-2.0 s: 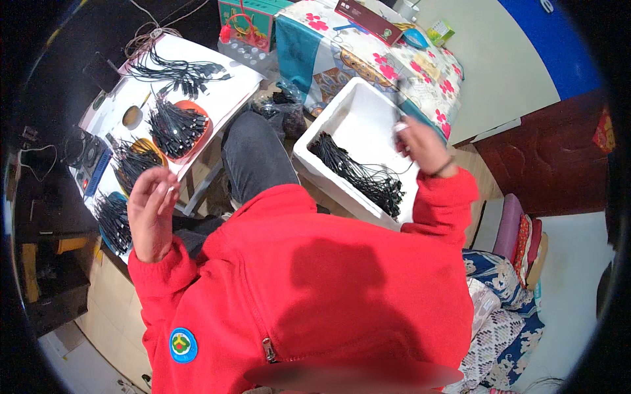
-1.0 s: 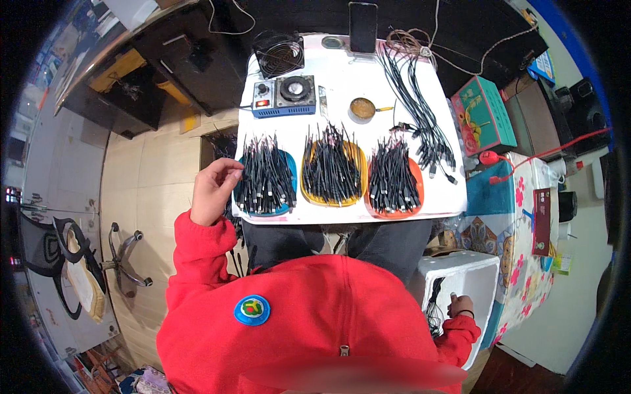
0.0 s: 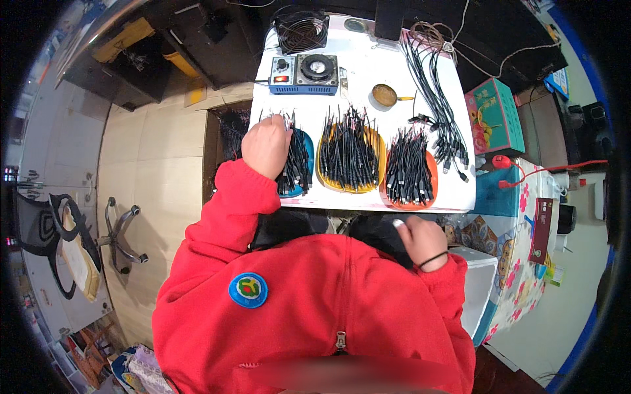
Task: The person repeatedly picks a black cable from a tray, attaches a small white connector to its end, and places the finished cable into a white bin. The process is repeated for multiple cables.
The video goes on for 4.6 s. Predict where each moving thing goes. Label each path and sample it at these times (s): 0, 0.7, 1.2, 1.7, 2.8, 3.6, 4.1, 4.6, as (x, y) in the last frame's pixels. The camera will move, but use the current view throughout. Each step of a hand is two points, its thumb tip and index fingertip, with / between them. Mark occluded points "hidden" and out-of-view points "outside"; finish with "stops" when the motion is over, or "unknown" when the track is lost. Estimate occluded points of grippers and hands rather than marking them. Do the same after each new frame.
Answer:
bunch of black cables: hidden hidden (287, 161) (308, 182) (328, 216) (335, 206) (308, 185) (337, 194)
short black cable: hidden hidden hidden (367, 136) (341, 216) (347, 205) (463, 215) (540, 242)
left hand: (289, 131)/(277, 130) (312, 163)/(300, 164) (286, 156)/(285, 156) (314, 175)/(319, 172) (340, 195)/(346, 190) (333, 196)/(341, 190) (302, 175)/(312, 172) (334, 190)/(341, 186)
right hand: (400, 226)/(412, 234) (367, 210)/(377, 212) (369, 144)/(376, 145) (368, 146)/(375, 147) (360, 211)/(363, 203) (351, 218)/(350, 205) (474, 217)/(465, 211) (549, 245)/(543, 236)

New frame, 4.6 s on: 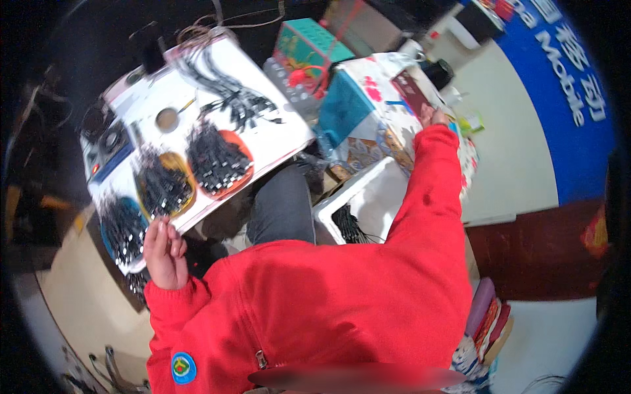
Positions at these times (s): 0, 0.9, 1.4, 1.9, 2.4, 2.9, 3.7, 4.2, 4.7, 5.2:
bunch of black cables: (165, 225) (149, 244) (153, 243) (157, 232) (173, 227) (174, 228) (179, 230) (185, 226) (178, 221) (186, 214)
left hand: (159, 223)/(164, 216) (141, 234)/(147, 229) (146, 232)/(151, 227) (143, 216)/(146, 207) (159, 221)/(161, 212) (169, 225)/(172, 217) (175, 233)/(180, 222) (183, 229)/(186, 219) (176, 223)/(180, 215) (167, 205)/(173, 195)
right hand: (437, 106)/(425, 103) (194, 172)/(201, 167) (186, 166)/(194, 161) (171, 218)/(177, 216) (179, 234)/(187, 224) (175, 215)/(172, 210) (180, 219)/(175, 215) (205, 181)/(200, 175) (225, 130)/(230, 128) (200, 218)/(195, 215)

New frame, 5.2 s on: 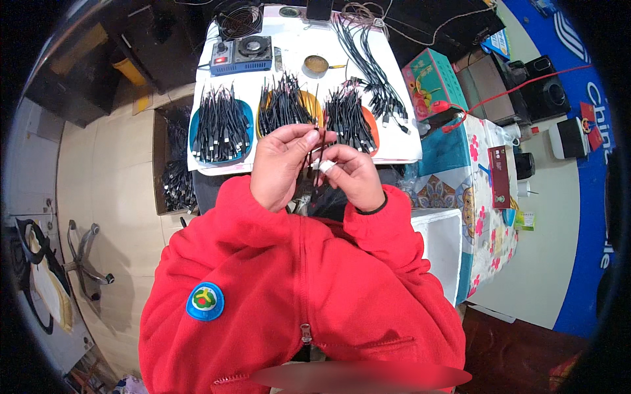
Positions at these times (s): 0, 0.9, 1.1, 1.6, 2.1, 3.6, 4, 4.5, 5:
bunch of black cables: (317, 153) (320, 152) (322, 153) (324, 163) (313, 156) (325, 194) (324, 198) (329, 215) (332, 228)
left hand: (310, 134)/(318, 130) (316, 150)/(322, 144) (317, 153)/(326, 150) (319, 167)/(328, 166) (313, 159)/(319, 162) (316, 193)/(326, 195) (322, 203)/(334, 198) (322, 217)/(333, 218) (325, 230)/(335, 229)
right hand: (326, 165)/(321, 159) (331, 147)/(331, 140) (334, 150)/(333, 145) (337, 154)/(325, 152) (384, 92)/(387, 91) (362, 183)/(364, 170) (339, 198)/(341, 193) (349, 215)/(338, 202) (352, 225)/(340, 206)

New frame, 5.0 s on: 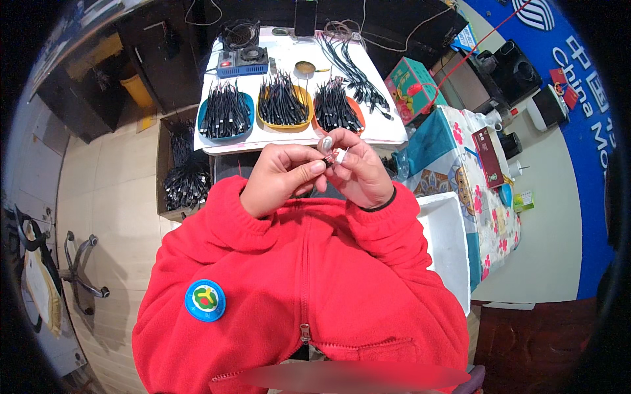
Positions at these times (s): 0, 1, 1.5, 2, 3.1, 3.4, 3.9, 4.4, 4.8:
bunch of black cables: (326, 162) (326, 163) (318, 170) (322, 181) (327, 180) (328, 184) (322, 189) (312, 184) (315, 192)
left hand: (320, 164)/(330, 167) (320, 165)/(326, 169) (313, 173)/(316, 181) (318, 181)/(322, 188) (317, 187)/(320, 178) (322, 188)/(325, 186) (315, 189)/(323, 190) (308, 179)/(314, 178) (310, 186)/(322, 184)
right hand: (344, 153)/(331, 140) (346, 141)/(340, 142) (366, 153)/(363, 139) (343, 180)/(340, 170) (341, 180)/(338, 174) (343, 186)/(342, 174) (336, 188)/(336, 176) (355, 172)/(354, 156) (336, 192)/(336, 177)

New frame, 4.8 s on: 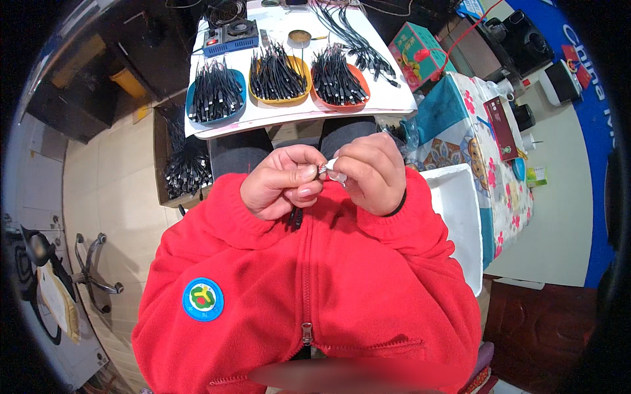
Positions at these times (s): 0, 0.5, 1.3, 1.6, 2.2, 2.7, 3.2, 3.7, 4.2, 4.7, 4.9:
bunch of black cables: (315, 175) (318, 173) (320, 173) (320, 164) (261, 89) (256, 92) (261, 90) (241, 95) (233, 105) (239, 110) (237, 103)
left hand: (310, 169)/(322, 166) (315, 172)/(322, 168) (311, 174)/(322, 171) (311, 165)/(321, 162) (304, 13)/(306, 12) (279, 38)/(282, 38) (280, 39)/(283, 40) (240, 26)/(239, 23) (224, 33)/(225, 31) (228, 30)/(227, 28) (240, 17)/(240, 13)
right hand: (340, 174)/(338, 158) (346, 167)/(340, 160) (331, 180)/(335, 164) (330, 164)/(333, 154) (274, 129)/(247, 154) (274, 118)/(245, 139) (279, 114)/(252, 133) (265, 126)/(243, 144) (256, 133)/(237, 149) (259, 136)/(239, 151) (261, 147)/(247, 161)

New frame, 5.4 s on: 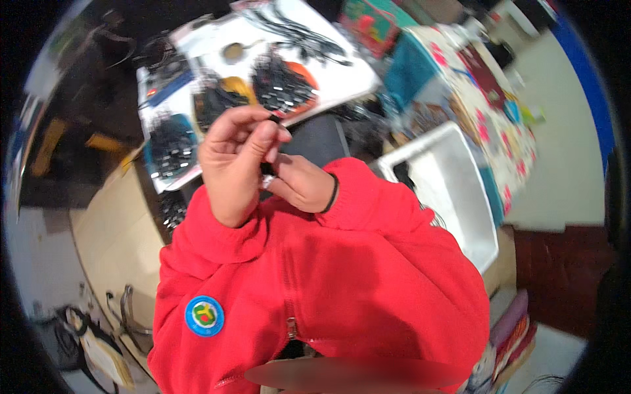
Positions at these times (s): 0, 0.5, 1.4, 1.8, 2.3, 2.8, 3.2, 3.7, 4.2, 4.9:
bunch of black cables: (269, 158) (489, 166) hidden hidden hidden hidden hidden hidden hidden hidden
short black cable: hidden hidden hidden hidden (145, 126) (190, 135) (189, 155) (222, 155) (231, 157) (235, 165)
short black cable: hidden hidden hidden hidden (237, 84) (246, 72) (224, 129) (227, 150) (233, 153) (237, 162)
left hand: (266, 127)/(264, 108) (235, 137)/(240, 123) (173, 119)/(164, 125) (170, 128)/(167, 132) (147, 117)/(145, 117) (185, 125)/(189, 122) (179, 132)/(187, 126) (210, 143)/(220, 131) (221, 151)/(235, 149) (226, 165)/(239, 167)
right hand: (264, 184)/(257, 162) (480, 188)/(474, 189) (358, 150)/(372, 157) (240, 95)/(251, 93) (238, 83)/(248, 81) (248, 76)/(255, 73) (223, 110)/(226, 102) (235, 155)/(237, 147) (238, 146)/(236, 137) (244, 155)/(239, 143)

